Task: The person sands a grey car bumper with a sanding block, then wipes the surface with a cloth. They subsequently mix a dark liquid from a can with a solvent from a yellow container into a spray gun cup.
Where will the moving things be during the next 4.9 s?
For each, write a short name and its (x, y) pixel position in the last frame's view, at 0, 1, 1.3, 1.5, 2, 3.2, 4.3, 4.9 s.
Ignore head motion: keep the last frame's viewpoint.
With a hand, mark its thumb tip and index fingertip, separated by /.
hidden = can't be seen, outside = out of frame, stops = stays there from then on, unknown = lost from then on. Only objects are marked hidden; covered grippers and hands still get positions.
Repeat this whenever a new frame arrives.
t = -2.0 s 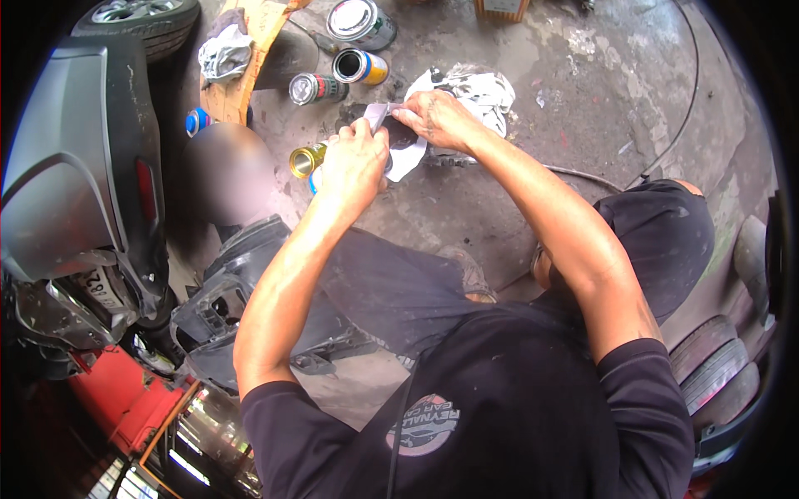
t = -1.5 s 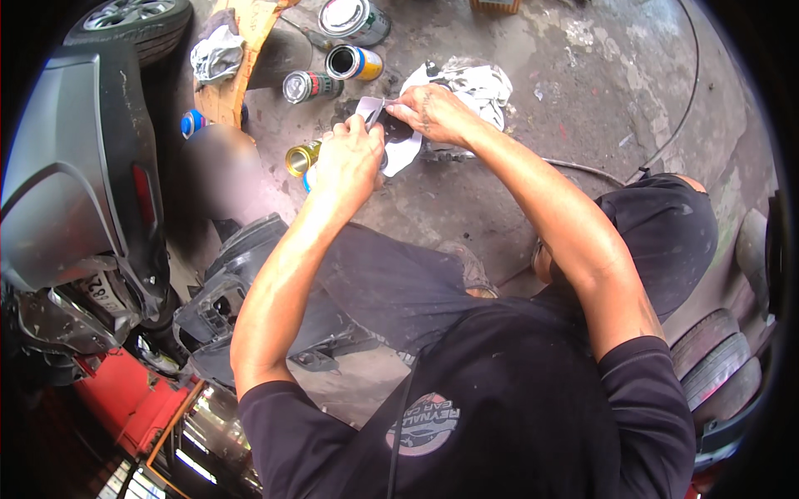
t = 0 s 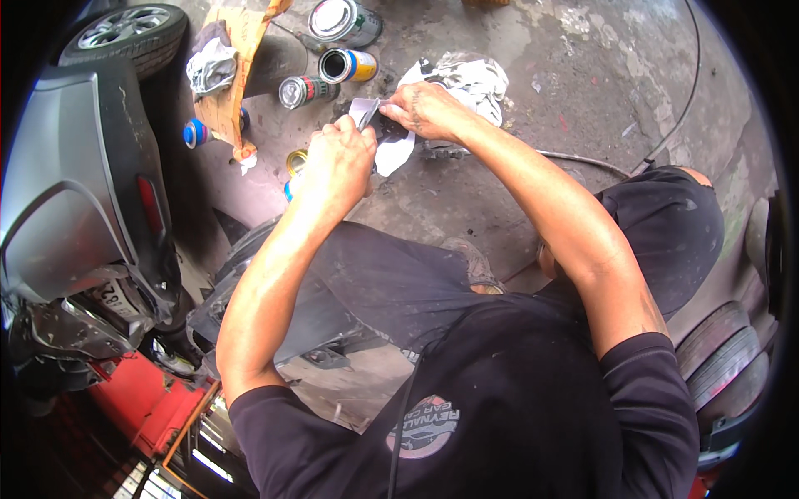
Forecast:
small open can of black paint with orange and blue label: (328, 155) (329, 144) (329, 143) (330, 142) (332, 142) (317, 129) stops
left hand: (352, 179)/(357, 146) (351, 166)/(357, 137) (350, 171)/(355, 139) (351, 172)/(356, 140) (351, 175)/(358, 135) (341, 127)/(297, 112) (348, 133)/(341, 124) (350, 79)/(328, 65)
right hand: (384, 112)/(394, 114) (387, 110)/(390, 112) (387, 110)/(390, 111) (387, 111)/(396, 112) (386, 110)/(392, 112) (395, 108)/(405, 106) (400, 110)/(406, 105) (401, 116)/(403, 112)

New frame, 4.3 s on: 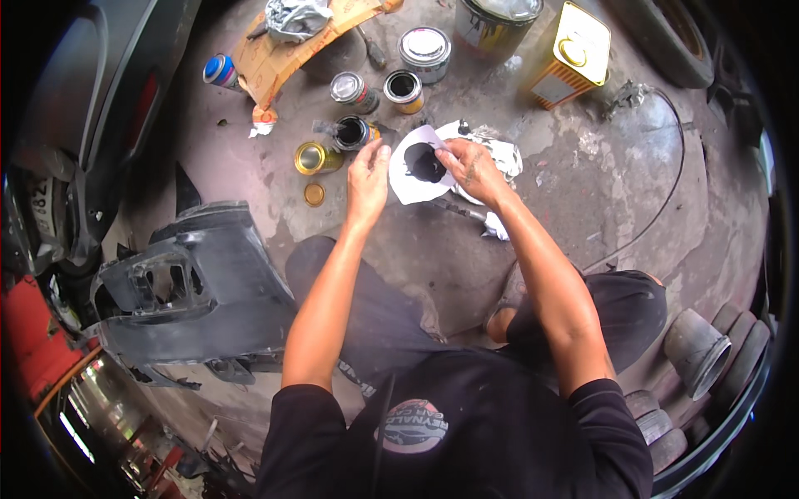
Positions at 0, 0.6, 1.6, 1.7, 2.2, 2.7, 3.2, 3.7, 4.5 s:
yellow rectangular paint thinner tin: (568, 57) (568, 57) (554, 47) (555, 49) (549, 30) (342, 96) (289, 211) (299, 207) (288, 223)
left hand: (385, 151)/(376, 140) (434, 108)/(421, 85) (574, 71)/(551, 21) (569, 72)/(547, 23) (545, 55)/outside (259, 215)/(232, 25) (261, 235)/(284, 173) (286, 194)/(306, 158) (277, 201)/(295, 170)
right hand: (439, 154)/(440, 153) (435, 159)/(435, 156) (422, 165)/(423, 146) (420, 160)/(420, 148) (422, 157)/(419, 150) (431, 155)/(427, 148) (440, 151)/(440, 150) stops

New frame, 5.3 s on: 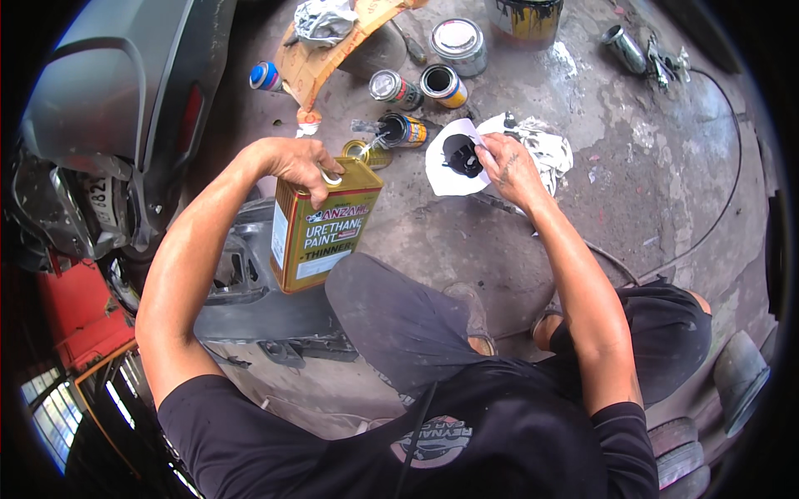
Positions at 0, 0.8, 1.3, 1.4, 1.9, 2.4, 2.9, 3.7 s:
small open can of black paint with orange and blue label: (401, 130) (401, 130) (401, 130) (401, 130) (401, 130) (401, 130) (399, 129) (381, 141)
yellow rectangular paint thinner tin: (325, 222) (320, 171) outside (584, 12) (583, 29) stops
left hand: (312, 206)/(334, 174) (259, 240)/(280, 146) (532, 16)/outside (570, 32)/outside (594, 62)/(574, 7) (388, 137)/(365, 126) (419, 148)/(372, 122) (406, 145)/(369, 119)
right hand: (480, 150)/(479, 143) (474, 154)/(473, 143) (467, 156)/(464, 146) (466, 156)/(464, 146) (467, 159)/(464, 150) (477, 151)/(473, 142) (485, 146)/(484, 139) (479, 146)/(481, 144)

